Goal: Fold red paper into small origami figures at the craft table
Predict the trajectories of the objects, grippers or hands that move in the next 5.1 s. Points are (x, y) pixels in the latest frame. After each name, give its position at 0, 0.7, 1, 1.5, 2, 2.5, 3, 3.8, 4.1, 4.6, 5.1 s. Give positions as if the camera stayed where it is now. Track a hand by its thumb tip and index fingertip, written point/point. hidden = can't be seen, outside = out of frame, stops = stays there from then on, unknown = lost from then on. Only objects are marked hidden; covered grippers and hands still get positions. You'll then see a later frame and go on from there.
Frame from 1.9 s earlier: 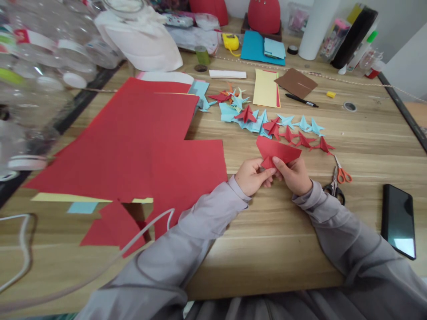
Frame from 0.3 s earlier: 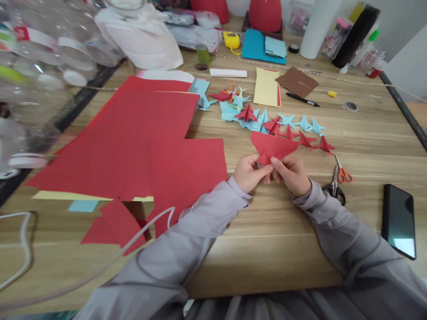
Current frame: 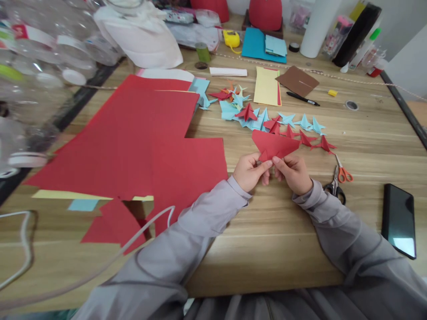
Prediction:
small folded red origami paper: (274, 147) (275, 154) (276, 156) (276, 160) (276, 158) (275, 151) (277, 147) (278, 143) (271, 146) (271, 172) (271, 168)
left hand: (280, 161)/(268, 169) (276, 157)/(272, 164) (276, 158)/(271, 168) (265, 148)/(264, 162) (256, 141)/(260, 160) (282, 168)/(272, 170) (281, 162)/(272, 166) (271, 165)/(274, 153) (261, 148)/(261, 147) (269, 156)/(269, 156) (270, 157)/(263, 152)
right hand: (272, 157)/(277, 175) (273, 158)/(275, 176) (273, 158)/(275, 176) (269, 164)/(270, 168) (272, 161)/(272, 167) (277, 154)/(275, 168) (275, 153)/(279, 173) (277, 151)/(276, 172) (280, 153)/(276, 170) (280, 153)/(276, 153) (275, 158)/(274, 154)

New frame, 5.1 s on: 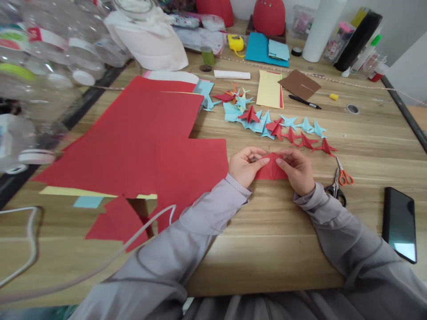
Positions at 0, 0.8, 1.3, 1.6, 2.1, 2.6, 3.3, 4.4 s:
left hand: (271, 159)/(265, 154) (267, 162)/(271, 152) (269, 165)/(271, 156) (272, 162)/(271, 157) (273, 156)/(267, 159) (272, 155)/(265, 162) stops
right hand: (276, 160)/(276, 156) (276, 163)/(275, 156) (275, 164)/(274, 157) (274, 164)/(274, 158) (277, 156)/(278, 161) (277, 155)/(281, 162) (278, 154)/(282, 161) (275, 158)/(280, 158)

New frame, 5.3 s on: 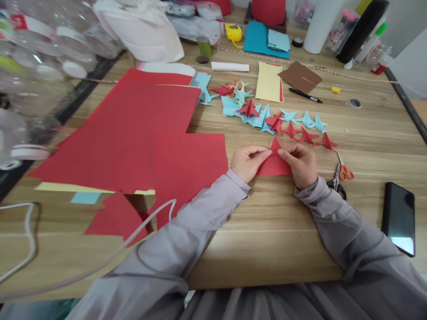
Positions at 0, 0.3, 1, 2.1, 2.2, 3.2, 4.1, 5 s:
small folded red origami paper: (275, 163) (275, 163) (275, 164) (274, 163) (274, 163) (269, 175) (272, 168) (274, 168)
left hand: (274, 151)/(271, 153) (271, 153)/(269, 152) (271, 152)/(266, 153) (274, 153)/(264, 149) (274, 153)/(264, 149) (276, 157)/(268, 153) stops
right hand: (277, 150)/(283, 155) (276, 151)/(283, 155) (276, 151)/(283, 155) (283, 145)/(282, 150) (281, 147)/(280, 151) (268, 167)/(273, 167) (274, 156)/(277, 159) (274, 157)/(279, 164)

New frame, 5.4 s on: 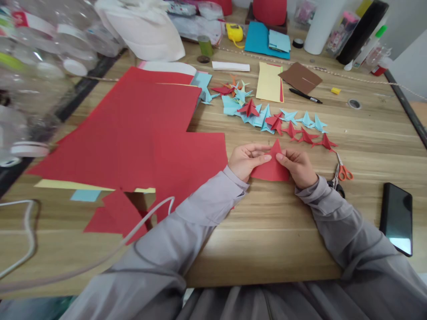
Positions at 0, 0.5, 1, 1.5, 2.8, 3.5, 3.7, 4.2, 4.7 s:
small folded red origami paper: (274, 166) (276, 167) (277, 152) (282, 153) stops
left hand: (275, 157)/(271, 147) (275, 163)/(273, 152) (274, 155)/(266, 149) (276, 158)/(270, 136) (277, 155)/(268, 155) (278, 158)/(272, 157) (277, 158)/(272, 158) (278, 155)/(273, 154) (277, 156)/(274, 155)
right hand: (275, 155)/(276, 163) (280, 151)/(286, 162) (276, 156)/(275, 153) (277, 155)/(278, 152) (287, 155)/(278, 154) (273, 159)/(275, 161) (274, 159)/(274, 161) (275, 155)/(275, 159) (273, 157)/(273, 156)

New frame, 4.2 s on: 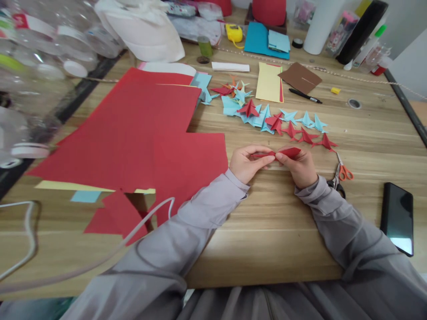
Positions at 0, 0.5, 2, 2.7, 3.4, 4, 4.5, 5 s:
small folded red origami paper: (280, 154) (282, 154) (280, 153) (278, 156) (272, 152) (270, 154) (269, 157) (266, 158)
left hand: (278, 155)/(273, 154) (277, 156)/(274, 155) (266, 146)/(263, 151) (276, 158)/(271, 157) (270, 155)/(272, 154) (267, 157)/(272, 162) (270, 157)/(270, 162) (270, 159)/(267, 151)
right hand: (275, 155)/(275, 159) (273, 158)/(273, 156) (276, 154)/(278, 158) (280, 150)/(276, 155) (274, 158)/(274, 149) (273, 157)/(267, 155) (274, 157)/(270, 159) (274, 158)/(272, 161)

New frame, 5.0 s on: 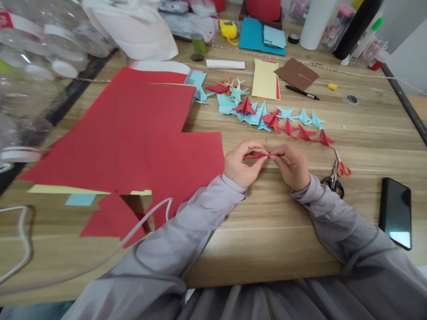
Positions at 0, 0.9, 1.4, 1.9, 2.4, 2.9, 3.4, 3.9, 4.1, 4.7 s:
small folded red origami paper: (263, 156) (267, 155) (271, 156) (271, 155) (270, 151) stops
left hand: (268, 157)/(264, 149) (266, 152)/(258, 146) (270, 154)/(261, 151) (273, 155)/(262, 152) (276, 161)/(269, 158) (279, 162)/(268, 160) (280, 161)/(269, 159) (279, 163)/(270, 157) (281, 165)/(272, 158) (280, 166)/(273, 159)
right hand: (271, 155)/(269, 159) (282, 144)/(274, 153) (263, 166)/(269, 157) (263, 167)/(270, 157) (269, 160)/(275, 151) (269, 157)/(275, 160) (277, 146)/(275, 162) (268, 159)/(275, 164) (268, 157)/(271, 161) (271, 155)/(275, 165)

